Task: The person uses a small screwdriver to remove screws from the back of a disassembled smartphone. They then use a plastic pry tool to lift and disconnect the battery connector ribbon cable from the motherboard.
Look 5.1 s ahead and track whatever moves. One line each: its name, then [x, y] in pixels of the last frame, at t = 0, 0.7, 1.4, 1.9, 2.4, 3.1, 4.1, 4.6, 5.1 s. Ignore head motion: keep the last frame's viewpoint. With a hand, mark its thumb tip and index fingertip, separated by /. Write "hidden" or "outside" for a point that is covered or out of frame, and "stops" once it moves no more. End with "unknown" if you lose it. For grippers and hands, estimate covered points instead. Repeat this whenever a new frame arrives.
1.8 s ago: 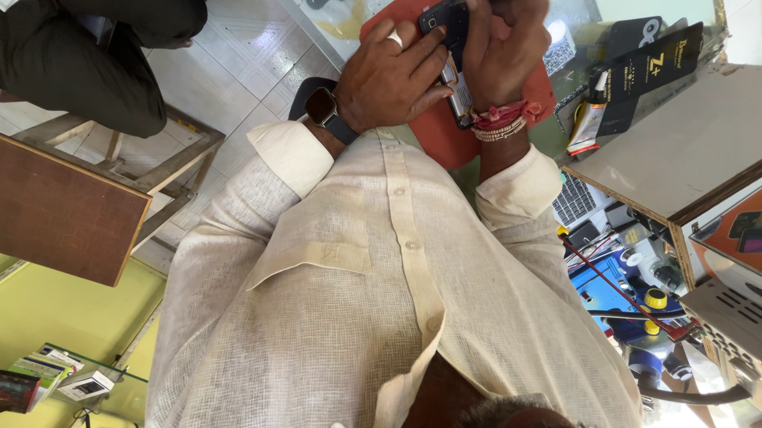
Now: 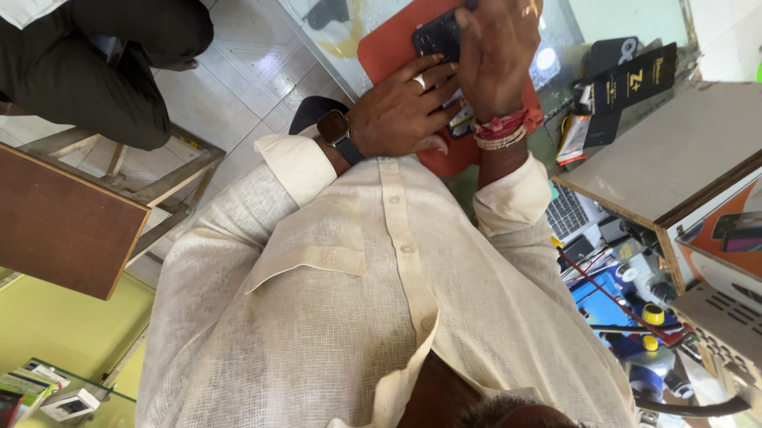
small black and blue screwdriver: [473, 5] [491, 0] outside [565, 121] [552, 132] [544, 129] [546, 125] [528, 129] [529, 124]
left hand: [443, 153]/[462, 105] [444, 150]/[462, 101] [440, 155]/[461, 106] [449, 163]/[475, 122] [449, 167]/[473, 126] [438, 167]/[469, 132] [442, 168]/[469, 128] [442, 163]/[468, 105] [433, 157]/[460, 122]
right hand: [459, 3]/outside outside outside [543, 112]/[619, 115] [529, 125]/[594, 126] [523, 121]/[585, 123] [522, 118]/[586, 119] [512, 124]/[558, 109] [511, 115]/[558, 100]

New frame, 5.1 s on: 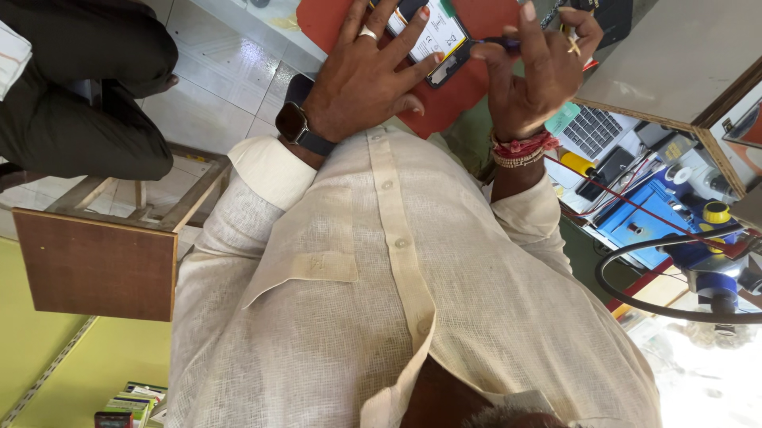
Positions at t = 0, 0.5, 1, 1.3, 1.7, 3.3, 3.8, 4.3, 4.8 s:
small black and blue screwdriver: [502, 43] [509, 33] [518, 38] [500, 33] [515, 39] outside [496, 40] [505, 61] [502, 61]
left hand: [414, 110]/[433, 62] [415, 110]/[434, 61] [425, 119]/[435, 61] [416, 111]/[432, 48] [420, 118]/[437, 60] [407, 117]/[421, 69] [411, 107]/[425, 57] [422, 103]/[425, 78] [419, 104]/[427, 72]
right hand: [481, 38]/[527, 2] [491, 30]/outside [502, 39]/outside [490, 33]/outside [529, 41]/outside outside [508, 30]/[571, 10] [487, 57]/[553, 28] [484, 59]/[551, 28]

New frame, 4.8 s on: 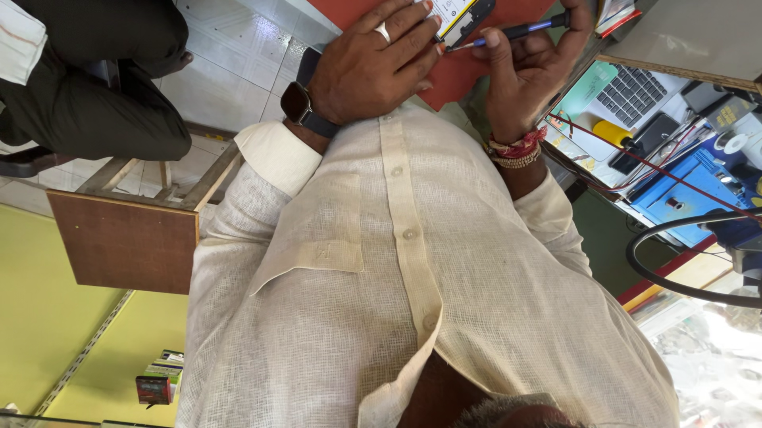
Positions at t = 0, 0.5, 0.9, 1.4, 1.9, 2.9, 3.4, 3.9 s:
small black and blue screwdriver: [514, 32] [515, 30] [520, 35] [522, 28] [522, 41] [529, 50] [525, 47] [534, 41]
left hand: [424, 82]/[432, 46] [427, 83]/[433, 46] [429, 67]/[433, 34] [447, 60]/[448, 51] [446, 59]/[446, 50] [424, 43]/[450, 25] [436, 59]/[448, 42] [462, 72]/[462, 57]
right hand: [495, 31]/outside [495, 29]/outside [502, 31]/outside [500, 28]/outside [489, 40]/[584, 9] [504, 48]/[589, 19] [505, 43]/[586, 8] [520, 40]/outside

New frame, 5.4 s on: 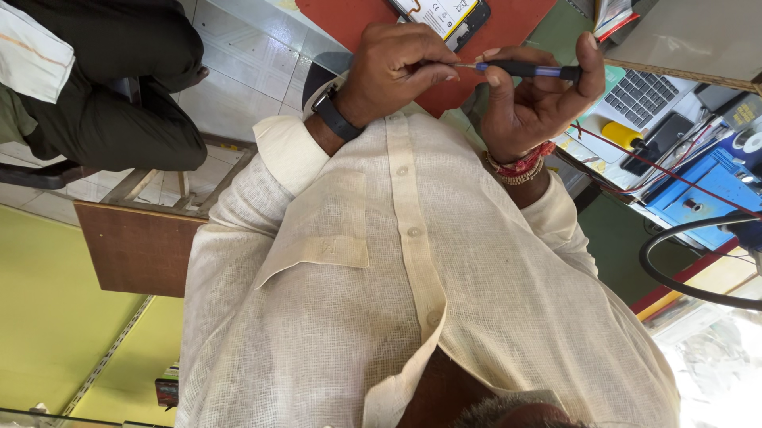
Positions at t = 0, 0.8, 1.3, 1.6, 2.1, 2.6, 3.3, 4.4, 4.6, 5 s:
small black and blue screwdriver: [524, 69] [509, 61] [501, 61] [502, 58] [498, 59] [467, 66] [442, 67] [443, 71] [439, 78] [442, 84]
left hand: [456, 75]/[450, 63] [413, 54]/[451, 23] [416, 50]/[450, 23] [420, 52]/[450, 35] [418, 54]/[449, 33] [416, 57]/[448, 29] [411, 49]/[438, 9] unknown
right hand: [492, 67]/[588, 44] [481, 59]/[558, 34] [472, 59]/[545, 31] [471, 58]/[545, 28] [469, 59]/[538, 31] [451, 69]/[491, 45] [444, 84]/[467, 40] [438, 76]/[460, 42] [443, 77]/[454, 47] [437, 78]/[450, 48]

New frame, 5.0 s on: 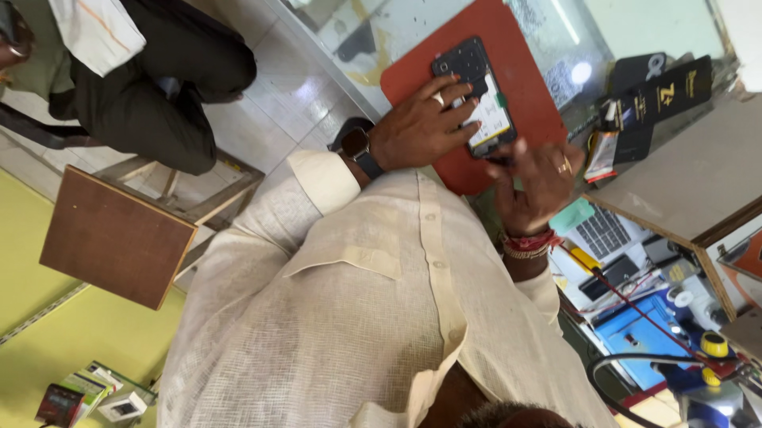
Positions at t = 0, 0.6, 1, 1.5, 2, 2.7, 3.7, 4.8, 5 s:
small black and blue screwdriver: [500, 162] [491, 156] [493, 152] [488, 8] outside outside hidden hidden hidden
left hand: [462, 133]/[477, 120] [461, 136]/[476, 123] [461, 140]/[479, 123] [460, 156]/[478, 117] [457, 159]/[469, 121] [454, 162]/[477, 120] [458, 162]/[474, 118] stops
right hand: [493, 157]/[519, 138] [486, 155]/[507, 145] [484, 151]/[511, 134] [476, 22]/outside outside outside [522, 24]/outside [524, 25]/outside [522, 27]/[582, 1]

